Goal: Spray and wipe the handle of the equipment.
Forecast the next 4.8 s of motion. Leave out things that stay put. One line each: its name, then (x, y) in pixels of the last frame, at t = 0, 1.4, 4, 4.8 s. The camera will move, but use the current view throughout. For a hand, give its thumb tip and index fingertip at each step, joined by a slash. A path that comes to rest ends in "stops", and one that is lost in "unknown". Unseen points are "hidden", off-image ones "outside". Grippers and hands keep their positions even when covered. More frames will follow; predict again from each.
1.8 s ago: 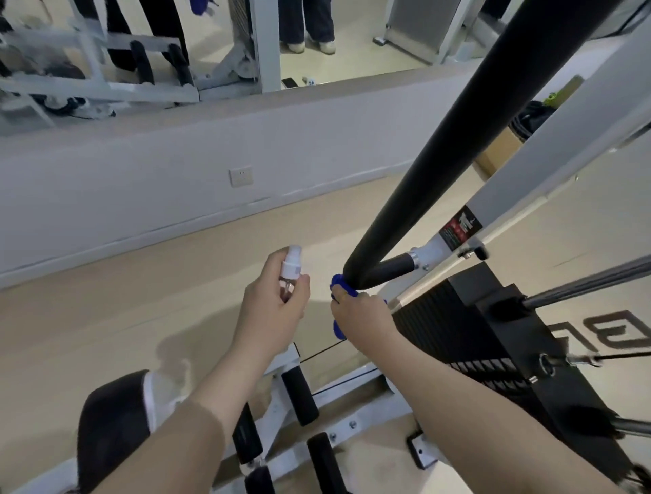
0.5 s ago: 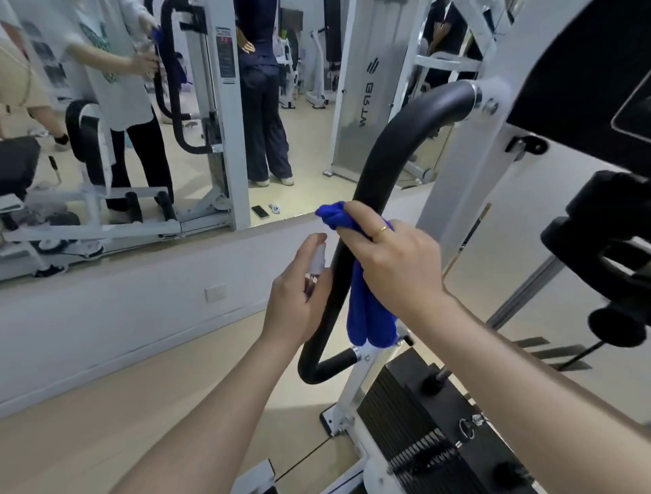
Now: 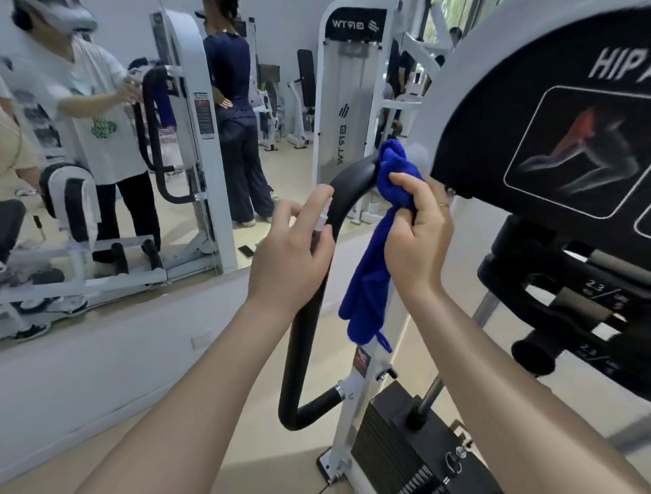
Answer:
small clear spray bottle: (319, 226) (299, 266) (247, 428) (239, 451)
blue towel: (378, 250) (354, 271) (276, 393) (289, 427)
left hand: (325, 224)/(327, 187) (322, 256)/(310, 243) (260, 427)/(259, 410) (250, 447)/(251, 428)
right hand: (402, 211)/(391, 176) (339, 210)/(315, 203) (284, 389)/(269, 372) (276, 386)/(278, 398)

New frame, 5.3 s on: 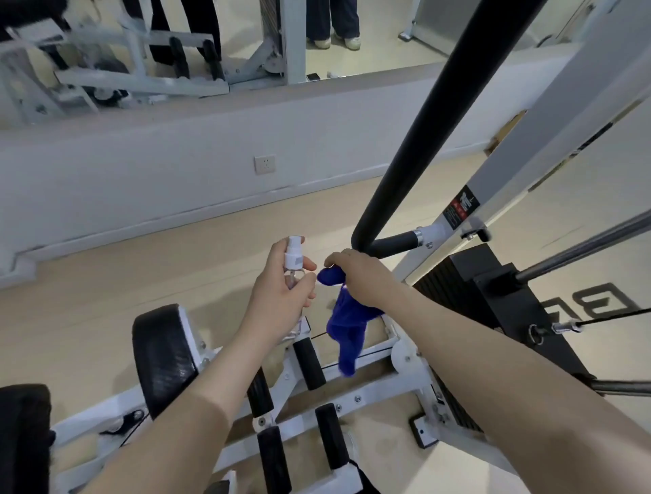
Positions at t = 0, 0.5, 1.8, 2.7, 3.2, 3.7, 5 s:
small clear spray bottle: (293, 275) (277, 459) hidden hidden hidden hidden outside
blue towel: (348, 316) (406, 373) hidden hidden hidden hidden outside
left hand: (309, 271)/(307, 238) (343, 353)/(361, 292) unknown
right hand: (348, 281)/(324, 263) (390, 294)/(416, 279) unknown

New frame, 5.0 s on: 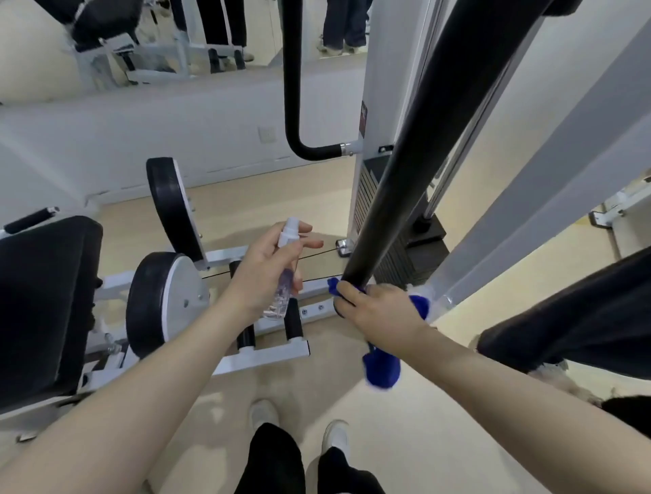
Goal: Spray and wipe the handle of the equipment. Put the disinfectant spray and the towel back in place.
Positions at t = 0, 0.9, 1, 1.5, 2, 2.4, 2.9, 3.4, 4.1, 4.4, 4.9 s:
small clear spray bottle: (284, 270) (271, 310) (253, 319) outside outside outside outside outside outside outside hidden
blue towel: (381, 351) (346, 346) (349, 354) (95, 407) outside outside outside outside outside outside outside
left hand: (299, 239)/(311, 230) (288, 283)/(295, 276) (279, 292)/(280, 287) (8, 411)/(21, 397) outside outside outside outside outside outside outside
right hand: (370, 317)/(351, 303) (353, 317)/(332, 284) (344, 322)/(328, 305) (65, 364)/(58, 361) outside outside outside outside outside outside outside

